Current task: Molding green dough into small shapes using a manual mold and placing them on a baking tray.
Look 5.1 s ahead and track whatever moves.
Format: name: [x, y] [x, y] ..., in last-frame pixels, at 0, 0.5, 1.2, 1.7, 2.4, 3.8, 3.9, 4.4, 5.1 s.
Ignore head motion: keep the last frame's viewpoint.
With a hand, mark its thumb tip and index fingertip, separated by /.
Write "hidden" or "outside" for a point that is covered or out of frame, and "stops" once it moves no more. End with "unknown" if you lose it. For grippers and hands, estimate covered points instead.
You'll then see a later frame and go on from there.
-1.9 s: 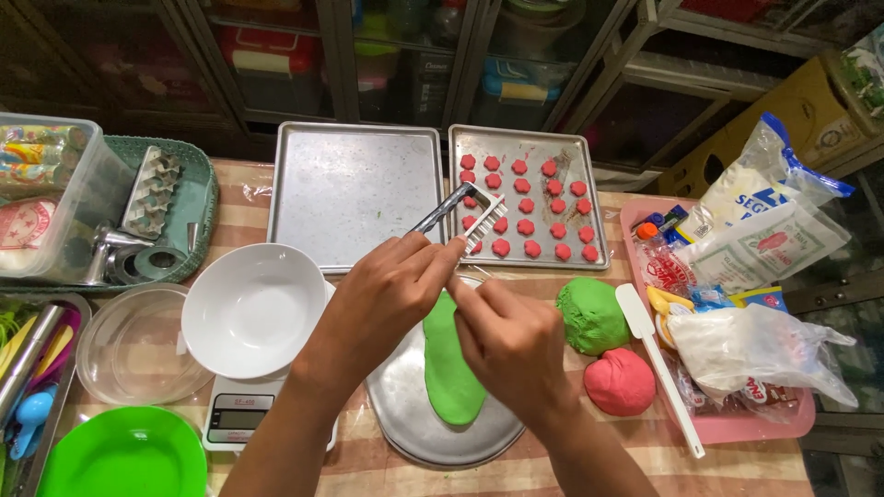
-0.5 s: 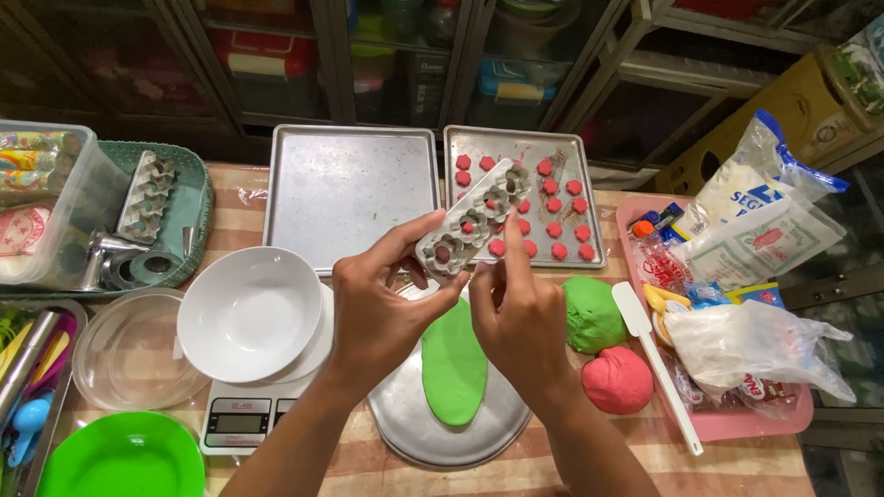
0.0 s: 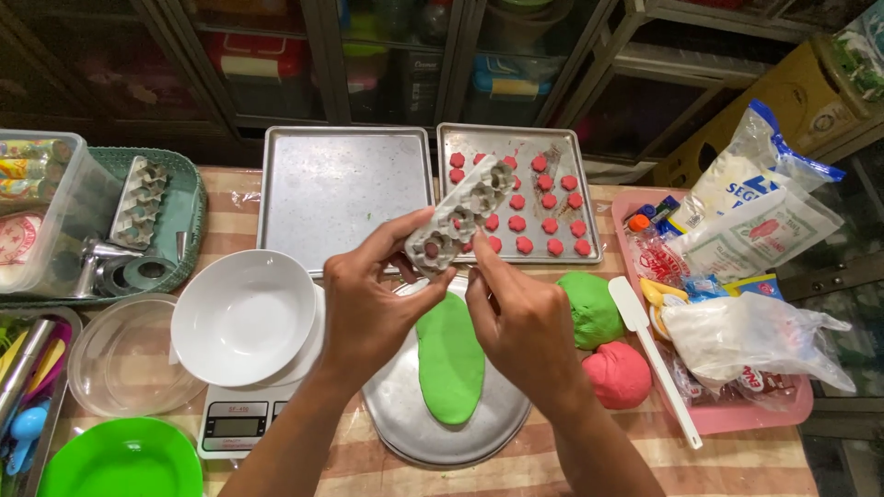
metal cookie mold with black handle: [461, 214] [475, 239] [478, 251] [479, 254] [473, 227] [536, 255] [513, 277] [453, 351] [450, 351]
left hand: [454, 274]/[430, 211] [450, 293]/[448, 227] [461, 307]/[449, 205] [463, 303]/[414, 196] [440, 273]/[448, 221] [430, 263]/[415, 213] [412, 268]/[395, 264] [394, 314]/[397, 316] [388, 315]/[392, 316]
right hand: [474, 275]/[472, 235] [508, 268]/[501, 242] [520, 248]/[511, 199] [488, 278]/[478, 222] [465, 289]/[459, 255] [561, 246]/[543, 237] [514, 252]/[506, 252] [453, 315]/[451, 330] [446, 322]/[445, 334]

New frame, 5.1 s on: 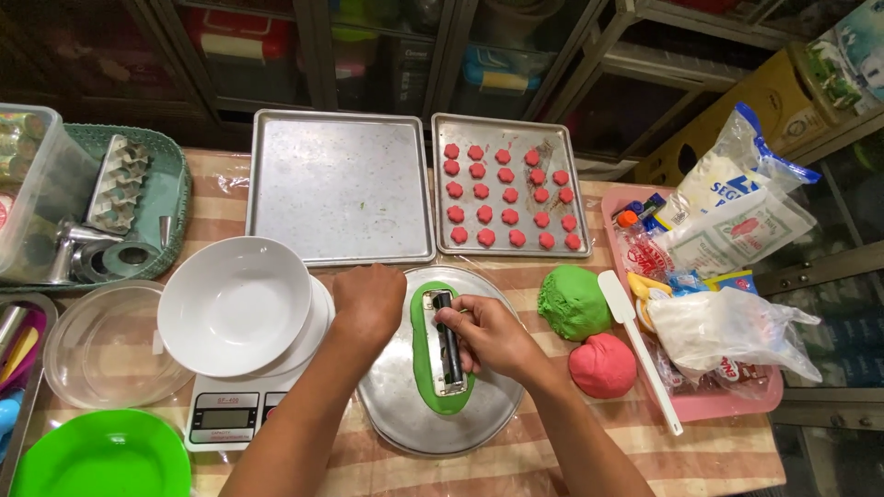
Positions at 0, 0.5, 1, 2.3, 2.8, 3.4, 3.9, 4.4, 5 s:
right hand: [442, 312]/[439, 324] [435, 292]/[459, 243] [417, 289]/[440, 243] [403, 292]/[432, 257] [414, 289]/[432, 253] [411, 290]/[422, 267] [413, 290]/[424, 267] [411, 287]/[427, 256] [418, 289]/[426, 260]

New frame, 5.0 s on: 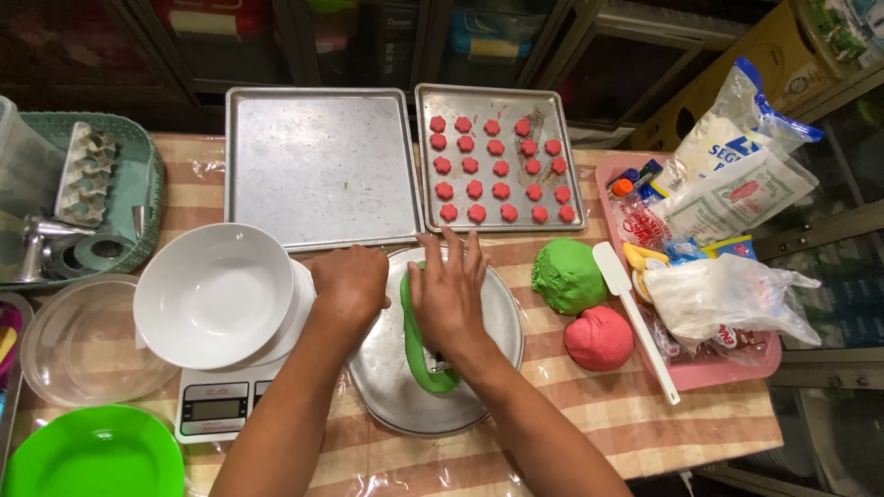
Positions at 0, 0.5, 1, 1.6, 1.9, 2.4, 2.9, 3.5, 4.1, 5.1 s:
left hand: [371, 281]/[374, 281] [372, 278]/[374, 279] [378, 295]/[372, 281] [374, 287]/[373, 280] [377, 291]/[373, 282] [377, 296]/[370, 282] [381, 297]/[373, 283] [381, 299]/[370, 283] [402, 306]/[395, 305] [407, 309]/[406, 283]

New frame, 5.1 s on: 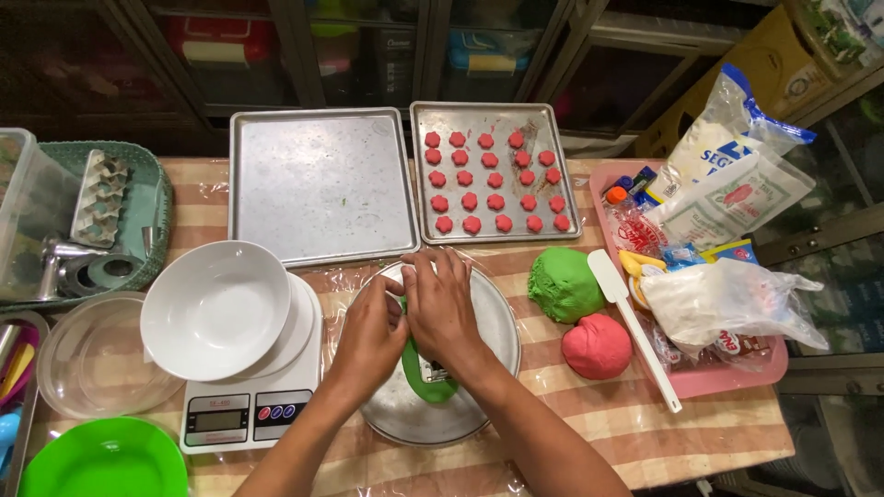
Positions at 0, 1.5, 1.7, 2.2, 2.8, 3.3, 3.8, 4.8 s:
left hand: [401, 317]/[400, 292] [400, 340]/[397, 296] [392, 344]/[390, 289] [390, 357]/[387, 292] [390, 358]/[388, 293] [390, 358]/[388, 299] [402, 339]/[395, 299] [397, 332]/[394, 302]
right hand: [406, 270]/[403, 261] [393, 273]/[403, 241] [395, 282]/[395, 248] [393, 281]/[398, 249] [390, 283]/[403, 248] [392, 281]/[406, 246] [395, 278]/[407, 248] [410, 325]/[425, 281]

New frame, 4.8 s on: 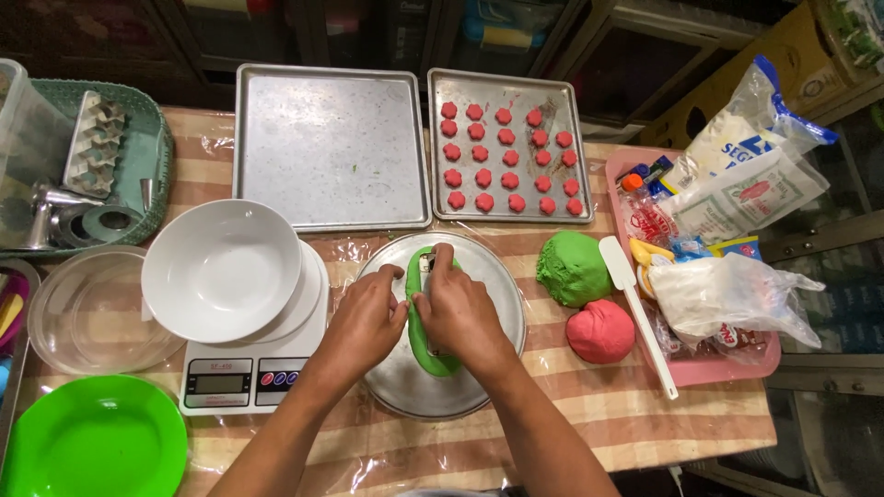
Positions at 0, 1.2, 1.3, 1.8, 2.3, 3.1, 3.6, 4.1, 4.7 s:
left hand: [405, 307]/[402, 277] [415, 292]/[410, 266] [419, 287]/[412, 258] [417, 283]/[415, 272] [418, 292]/[416, 257] [397, 292]/[405, 269] [397, 294]/[418, 283] [400, 328]/[410, 294] [418, 349]/[419, 330]
right hand: [418, 301]/[435, 257] [433, 278]/[445, 261] [434, 277]/[446, 261] [436, 277]/[446, 262] [435, 278]/[441, 263] [441, 277]/[443, 262] [439, 279]/[443, 262] [439, 277]/[443, 261] [429, 275]/[437, 258]

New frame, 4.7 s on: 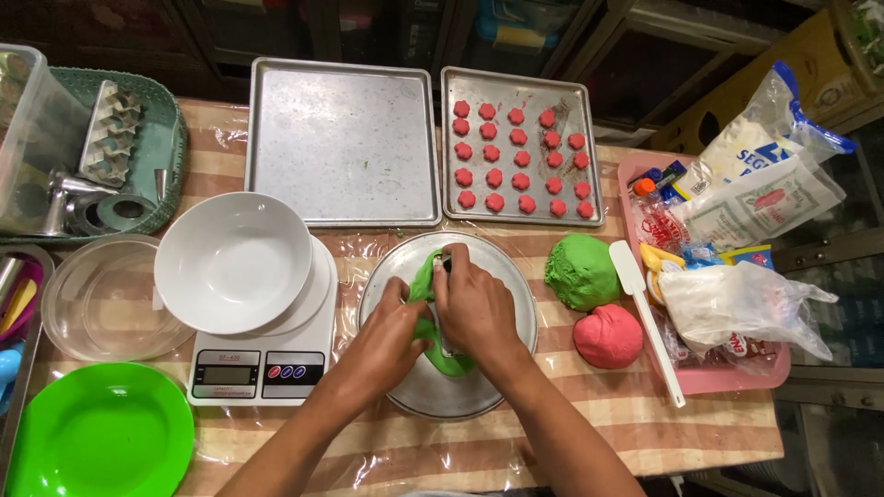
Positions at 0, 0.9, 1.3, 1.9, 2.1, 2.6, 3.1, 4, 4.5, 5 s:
flattened green dough sheet: [425, 320] [445, 335] [478, 300] [500, 297] [503, 285] [492, 279] [480, 198] [467, 262] [542, 297] [535, 284]
left hand: [425, 346]/[427, 327] [452, 354]/[442, 327] [463, 303]/[482, 267] [475, 311]/[493, 257] [476, 312]/[491, 251] [475, 309]/[468, 246] [475, 313]/[447, 220] [458, 299]/[459, 280] [501, 374]/[511, 337] [416, 343]/[419, 277]
right hand: [439, 272]/[447, 256] [449, 259]/[444, 256] [497, 299]/[479, 270] [524, 321]/[520, 278] [542, 287]/[535, 253] [500, 334]/[487, 287] [485, 209]/[490, 199] [494, 256]/[484, 208] [568, 289]/[536, 276] [442, 303]/[465, 246]

